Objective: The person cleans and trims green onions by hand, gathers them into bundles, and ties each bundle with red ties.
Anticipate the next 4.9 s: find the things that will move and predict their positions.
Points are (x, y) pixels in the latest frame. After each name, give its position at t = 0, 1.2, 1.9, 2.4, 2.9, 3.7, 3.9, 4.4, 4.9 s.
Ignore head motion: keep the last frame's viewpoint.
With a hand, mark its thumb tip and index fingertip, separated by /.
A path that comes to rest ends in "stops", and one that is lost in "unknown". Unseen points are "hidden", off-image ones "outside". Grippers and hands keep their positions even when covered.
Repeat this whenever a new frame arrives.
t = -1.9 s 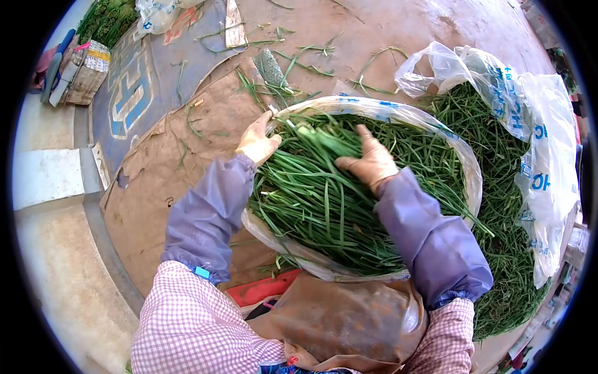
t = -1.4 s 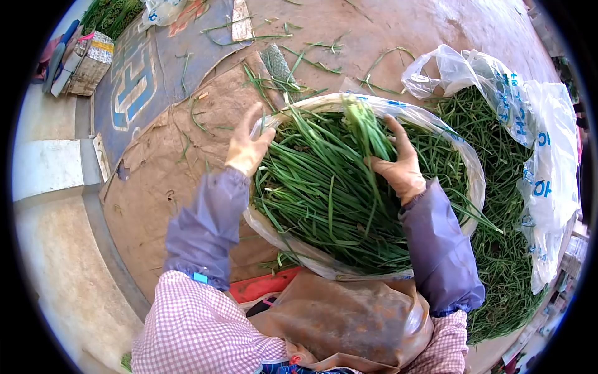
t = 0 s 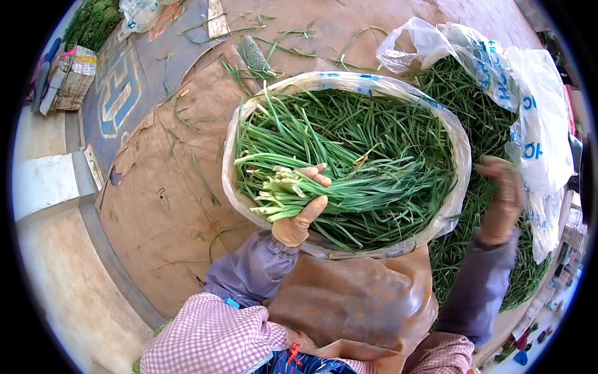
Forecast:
bunch of green onions: (336, 190) (384, 201) (341, 194) (346, 200) (363, 196) outside outside outside (392, 354)
left hand: (326, 201)/(314, 169) (264, 174)/(259, 161) (261, 164)/(260, 151) (255, 171)/(253, 160) (304, 195)/(300, 184) outside/(470, 371) outside outside/(439, 341) (411, 367)/(401, 354)
right hand: (506, 171)/(496, 167) (355, 212)/(357, 181) (297, 221)/(293, 196) (297, 222)/(293, 197) (321, 215)/(327, 189) outside (457, 365)/(463, 355) (454, 355)/(461, 344) (424, 322)/(416, 313)

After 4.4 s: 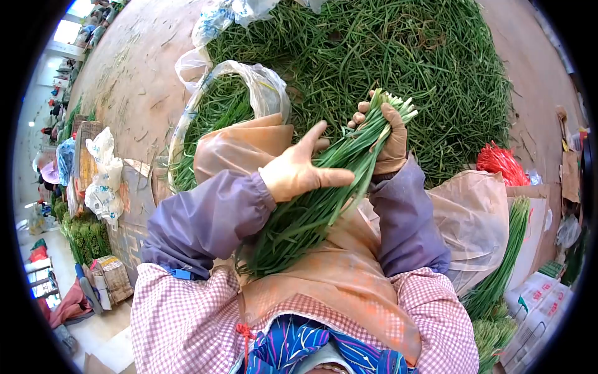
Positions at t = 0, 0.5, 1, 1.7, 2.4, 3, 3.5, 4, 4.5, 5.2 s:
bunch of green onions: (327, 187) (309, 186) (313, 179) (261, 123) (240, 174) (256, 173) (256, 176) (261, 181) (255, 187) (258, 193)
left hand: (346, 178)/(320, 125) (334, 172)/(332, 177) (340, 154)/(336, 161) (247, 191)/(242, 148) (220, 245)/(231, 214) (230, 249)/(244, 220) (235, 248)/(243, 216) (238, 249)/(246, 211) (233, 254)/(246, 217) (239, 256)/(246, 214)
right hand: (388, 106)/(371, 93) (329, 138)/(314, 143) (326, 130)/(316, 132) (337, 113)/(282, 112) (436, 78)/(427, 79) (364, 117)/(359, 119) (378, 105)/(373, 104) (372, 105)/(372, 102) (275, 154)/(271, 143) (251, 150)/(252, 154)

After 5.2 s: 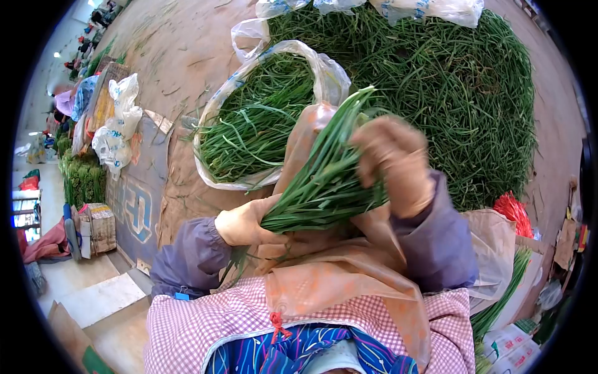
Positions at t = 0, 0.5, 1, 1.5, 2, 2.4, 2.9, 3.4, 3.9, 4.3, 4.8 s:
bunch of green onions: (322, 182) (326, 190) (343, 185) (346, 180) (351, 179) (358, 176) (348, 184) (349, 188) (356, 190) (355, 196) (346, 174)
left hand: (286, 244)/(300, 200) (292, 247)/(309, 200) (286, 241)/(304, 199) (312, 241)/(324, 198) (309, 215)/(312, 210) (307, 224)/(317, 202) (305, 244)/(313, 205) (306, 241)/(314, 205) (303, 241)/(316, 206) (304, 244)/(316, 208) (302, 229)/(308, 184)
right hand: (361, 138)/(358, 142) (363, 191)/(361, 148) (416, 122)/(413, 111) (390, 175)/(385, 167) (381, 213)/(384, 203) (453, 160)/(451, 147) (399, 152)/(403, 136) (402, 176)/(403, 158) (426, 151)/(425, 138) (406, 179)/(404, 175) (419, 150)/(413, 149)

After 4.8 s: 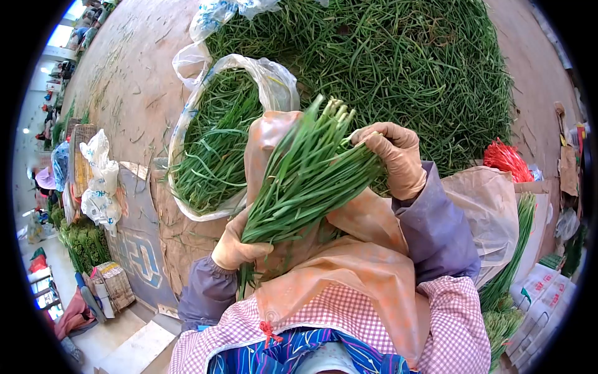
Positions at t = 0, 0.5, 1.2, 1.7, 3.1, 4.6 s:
bunch of green onions: (304, 182) (305, 181) (307, 189) (313, 187) (317, 193) (315, 194)
right hand: (369, 139)/(362, 140) (414, 105)/(414, 102) (368, 137)/(362, 130) (381, 156)/(385, 132) (418, 90)/(414, 97) (405, 163)/(415, 138)

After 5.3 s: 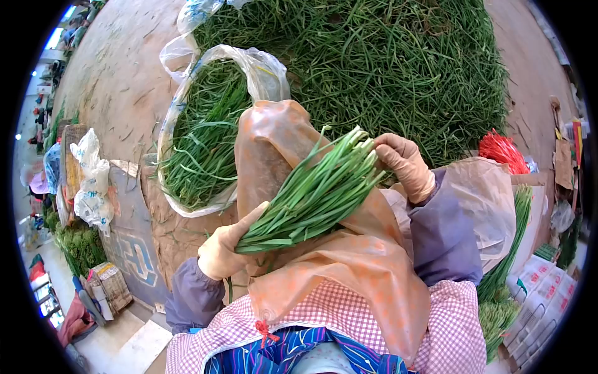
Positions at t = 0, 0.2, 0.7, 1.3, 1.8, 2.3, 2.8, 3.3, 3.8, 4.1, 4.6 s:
bunch of green onions: (313, 196) (313, 203) (315, 203) (316, 207) (314, 126) (343, 214) (354, 218) (356, 219) (359, 219) (357, 217) (352, 220)
left hand: (263, 253)/(264, 202) (258, 255)/(268, 205) (258, 257)/(272, 204) (264, 258)/(272, 203) (268, 215)/(255, 135) (280, 287)/(297, 243) (355, 205)/(349, 122) (372, 222)/(376, 183) (368, 225)/(372, 181) (368, 223)/(374, 184) (353, 194)/(365, 183)
right hand: (381, 146)/(371, 150) (396, 122)/(393, 127) (389, 84)/(382, 86) (409, 98)/(396, 113) (424, 143)/(399, 152) (393, 126)/(348, 122) (397, 136)/(364, 148) (451, 143)/(425, 127) (441, 168)/(440, 160) (479, 103)/(478, 89) (427, 124)/(408, 109)

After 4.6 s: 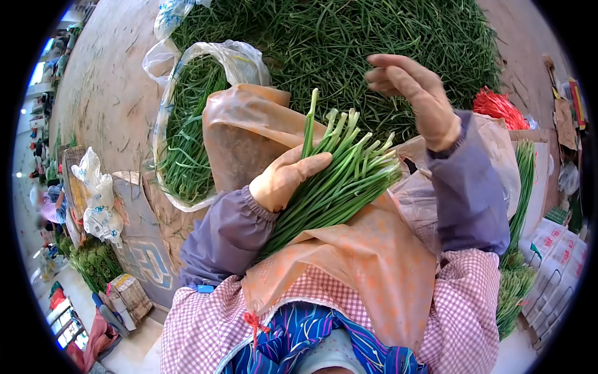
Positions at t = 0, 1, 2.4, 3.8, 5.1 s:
bunch of green onions: (332, 184) (328, 180) (336, 185) (353, 186) (346, 185)
left hand: (327, 156)/(342, 146) (318, 157)/(333, 146) (332, 164)/(352, 149) (357, 193)/(363, 153) (351, 190)/(353, 149)
right hand: (390, 71)/(372, 63) (359, 134)/(353, 113) (324, 113)/(319, 116) (414, 164)/(400, 158) (453, 133)/(444, 117)

